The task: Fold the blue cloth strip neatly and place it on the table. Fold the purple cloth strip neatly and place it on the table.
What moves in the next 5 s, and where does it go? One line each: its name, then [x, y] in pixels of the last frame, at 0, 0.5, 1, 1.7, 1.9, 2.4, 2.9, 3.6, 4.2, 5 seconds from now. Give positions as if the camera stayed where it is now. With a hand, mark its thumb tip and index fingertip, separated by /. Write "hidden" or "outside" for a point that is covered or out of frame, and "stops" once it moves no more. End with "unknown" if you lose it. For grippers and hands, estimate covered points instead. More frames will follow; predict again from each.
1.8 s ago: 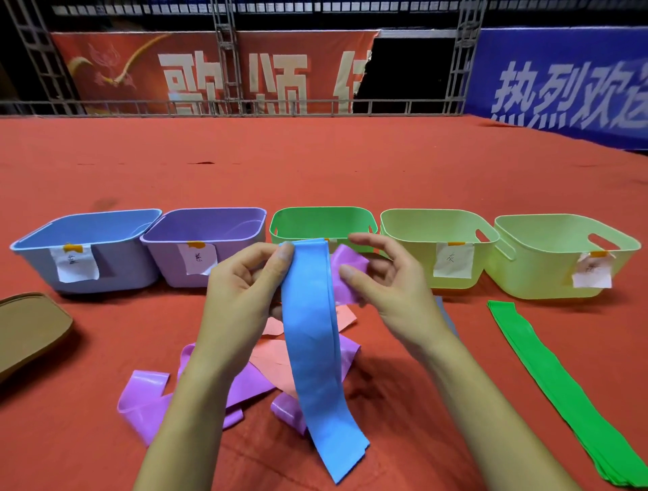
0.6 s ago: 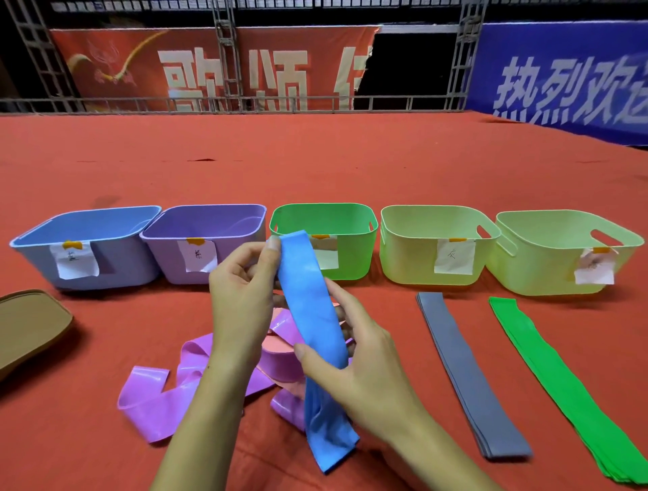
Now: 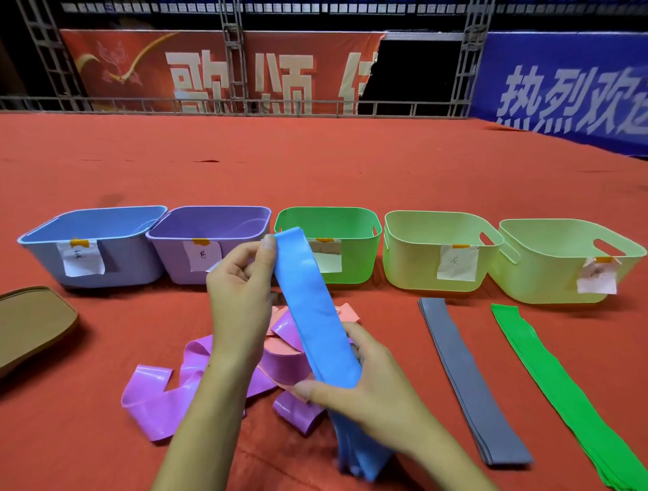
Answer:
blue cloth strip bundle: [329, 349] [311, 342] [312, 362] [337, 368] [360, 369] [407, 367] [403, 374] [410, 389] stops
purple cloth strip: [298, 409] [298, 409] [298, 409] [298, 409] [298, 409] [298, 409] [298, 409] [298, 409] [298, 409] [330, 376]
left hand: [269, 239]/[284, 254] [245, 242]/[262, 255] [252, 256]/[263, 268] [270, 269]/[275, 278] [298, 270]/[302, 275] [376, 285]/[369, 289] [378, 297]/[369, 297] [358, 276]/[354, 269] [317, 330]/[316, 320] [320, 320]/[325, 319]
right hand: [299, 387]/[317, 338] [296, 400]/[318, 351] [324, 409]/[319, 354] [380, 431]/[358, 357] [395, 436]/[375, 378] [423, 447]/[405, 392] [418, 446]/[420, 396] [392, 366]/[405, 367] [372, 346]/[374, 340] [364, 330]/[367, 310]

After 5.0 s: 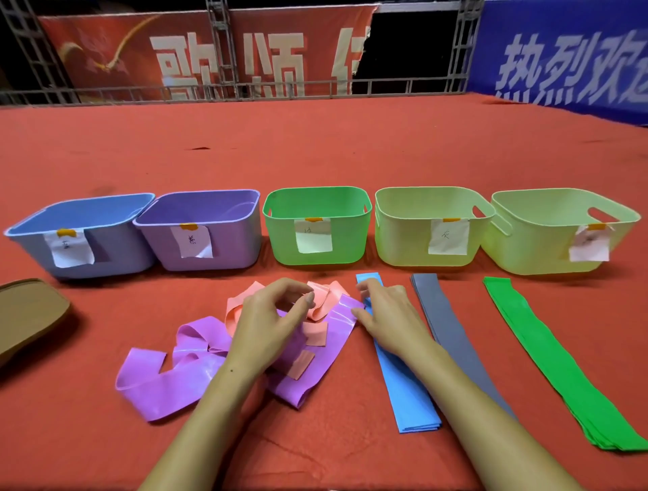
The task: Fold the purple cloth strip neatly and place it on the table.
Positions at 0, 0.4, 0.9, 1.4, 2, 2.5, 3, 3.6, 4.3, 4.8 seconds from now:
purple cloth strip: [324, 354] [330, 343] [336, 313] [347, 302] [344, 321] [360, 325] [349, 310] [283, 280] [317, 283] [324, 283]
left hand: [308, 298]/[312, 297] [333, 286]/[328, 276] [338, 276]/[326, 279] [317, 267]/[313, 266] [341, 295]/[336, 275] [328, 272]/[328, 266] [328, 251]/[328, 249] [240, 193]/[244, 200] [286, 207]/[288, 211] [258, 216]/[260, 221]
right hand: [355, 308]/[358, 288] [360, 278]/[361, 267] [368, 256]/[372, 244] [361, 280]/[368, 258] [370, 275]/[378, 246] [380, 268]/[383, 258] [366, 271]/[377, 246] [313, 342]/[317, 295] [301, 319]/[329, 270] [317, 304]/[340, 262]

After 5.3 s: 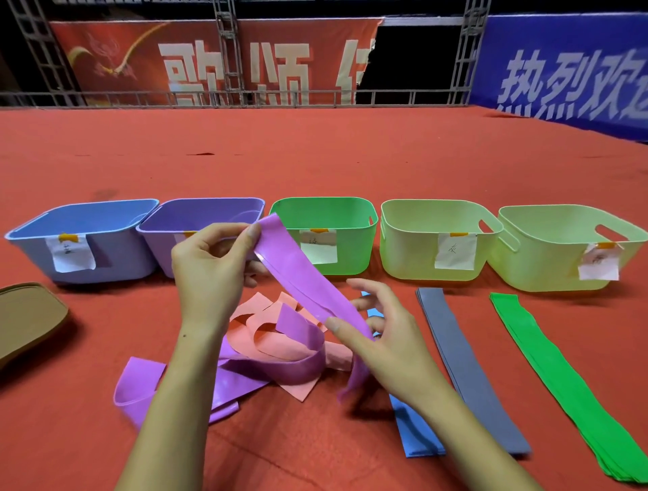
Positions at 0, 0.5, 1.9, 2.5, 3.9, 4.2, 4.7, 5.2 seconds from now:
purple cloth strip: [322, 299] [299, 306] [279, 314] [280, 317] [312, 288] [297, 308] [275, 335] [274, 349]
left hand: [252, 227]/[253, 231] [257, 228]/[258, 230] [209, 230]/[211, 233] [223, 232]/[226, 236] [200, 246]/[203, 252] [218, 248]/[221, 251] [206, 238]/[211, 239] [212, 258]/[218, 260]
right hand: [331, 321]/[348, 282] [329, 328]/[334, 304] [325, 343]/[328, 302] [317, 362]/[319, 315] [384, 314]/[392, 293] [344, 338]/[345, 303] [315, 400]/[331, 393] [309, 368]/[344, 368]

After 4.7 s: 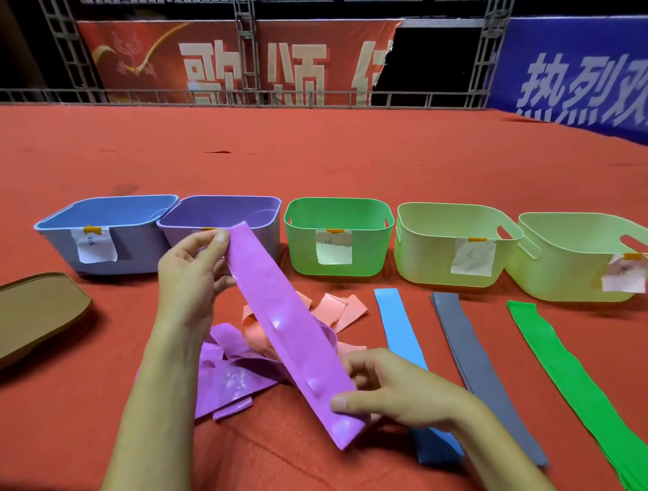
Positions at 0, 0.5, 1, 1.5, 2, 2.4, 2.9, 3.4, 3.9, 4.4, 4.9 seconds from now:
purple cloth strip: [292, 334] [289, 348] [275, 344] [285, 316] [301, 311] [308, 363] [302, 363] [321, 329] [307, 297] [302, 332] [305, 338]
purple cloth strip: [265, 362] [265, 362] [321, 358] [316, 299] [394, 247] [330, 350] [322, 340] [325, 334] [302, 298] [298, 333] [301, 339]
left hand: [227, 235]/[231, 236] [231, 255]/[236, 257] [214, 250]/[218, 253] [246, 238]/[251, 240] [276, 228]/[289, 231] [300, 229]/[319, 232] [305, 235]/[329, 234] [317, 235]/[322, 237] [270, 209]/[277, 211] [266, 210]/[273, 212] [268, 219]/[275, 222]
right hand: [330, 401]/[345, 395] [324, 369]/[359, 370] [293, 310]/[301, 302] [352, 215]/[353, 218] [408, 161]/[405, 155] [353, 230]/[350, 226] [349, 235]/[351, 228] [337, 234]/[356, 221] [288, 326]/[301, 296] [279, 376]/[292, 346] [277, 375]/[295, 346]

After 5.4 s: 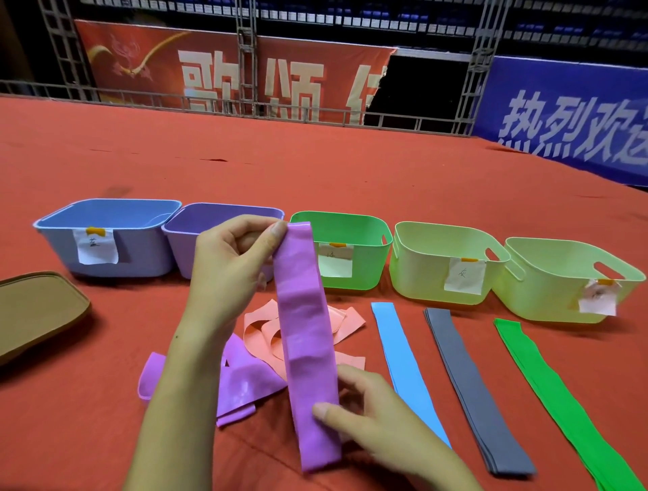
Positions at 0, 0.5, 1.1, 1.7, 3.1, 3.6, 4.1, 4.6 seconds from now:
purple cloth strip: [309, 344] [302, 365] [284, 361] [248, 340] [285, 366] stops
purple cloth strip: [309, 344] [302, 365] [284, 361] [248, 340] [285, 366] stops
purple cloth strip: [235, 389] [235, 389] [235, 389] [173, 412] [363, 389] [367, 433] [366, 432] [382, 405]
left hand: [277, 229]/[283, 231] [274, 253]/[278, 258] [257, 268]/[261, 268] [212, 280]/[214, 280] [305, 285]/[308, 291] [302, 284]/[304, 293] [301, 283]/[304, 290] [308, 284]/[310, 291]
right hand: [321, 400]/[311, 382] [314, 418]/[336, 404] [281, 386]/[299, 384] [195, 407]/[199, 380] [354, 358]/[355, 333] [376, 402]/[387, 379] [330, 352]/[347, 347] [352, 338]/[352, 317]

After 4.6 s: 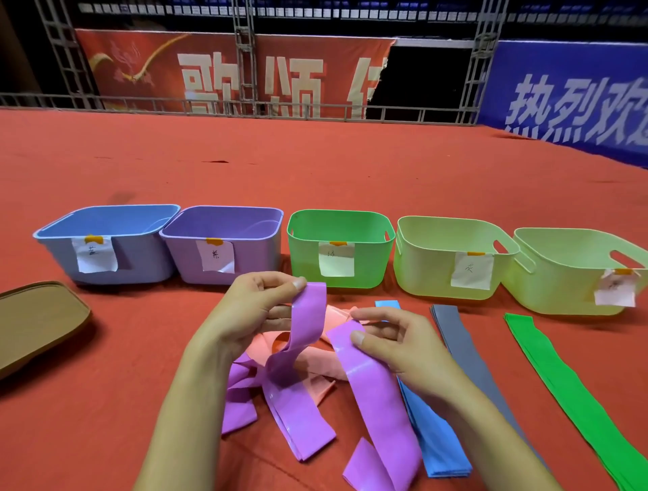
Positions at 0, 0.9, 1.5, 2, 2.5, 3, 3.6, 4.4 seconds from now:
purple cloth strip: [286, 375] [345, 391] [357, 381] [344, 371] [329, 362] [328, 354] [306, 373] [276, 352]
purple cloth strip: [286, 375] [345, 391] [357, 381] [346, 372] [329, 362] [328, 354] [306, 373] [276, 352]
purple cloth strip: [385, 410] [405, 387] [416, 391] [373, 369] [332, 362] [330, 354] [308, 373] [275, 353]
left hand: [304, 286]/[307, 293] [381, 283]/[387, 292] [407, 292]/[404, 296] [368, 265]/[367, 265] [301, 231]/[304, 235] [289, 229]/[291, 233] [286, 265]/[288, 268] [256, 268]/[258, 273]
right hand: [353, 341]/[352, 319] [419, 300]/[425, 283] [420, 297]/[434, 290] [370, 327]/[374, 300] [326, 392]/[317, 364] [313, 427]/[317, 356] [331, 409]/[340, 376] [230, 426]/[233, 400]

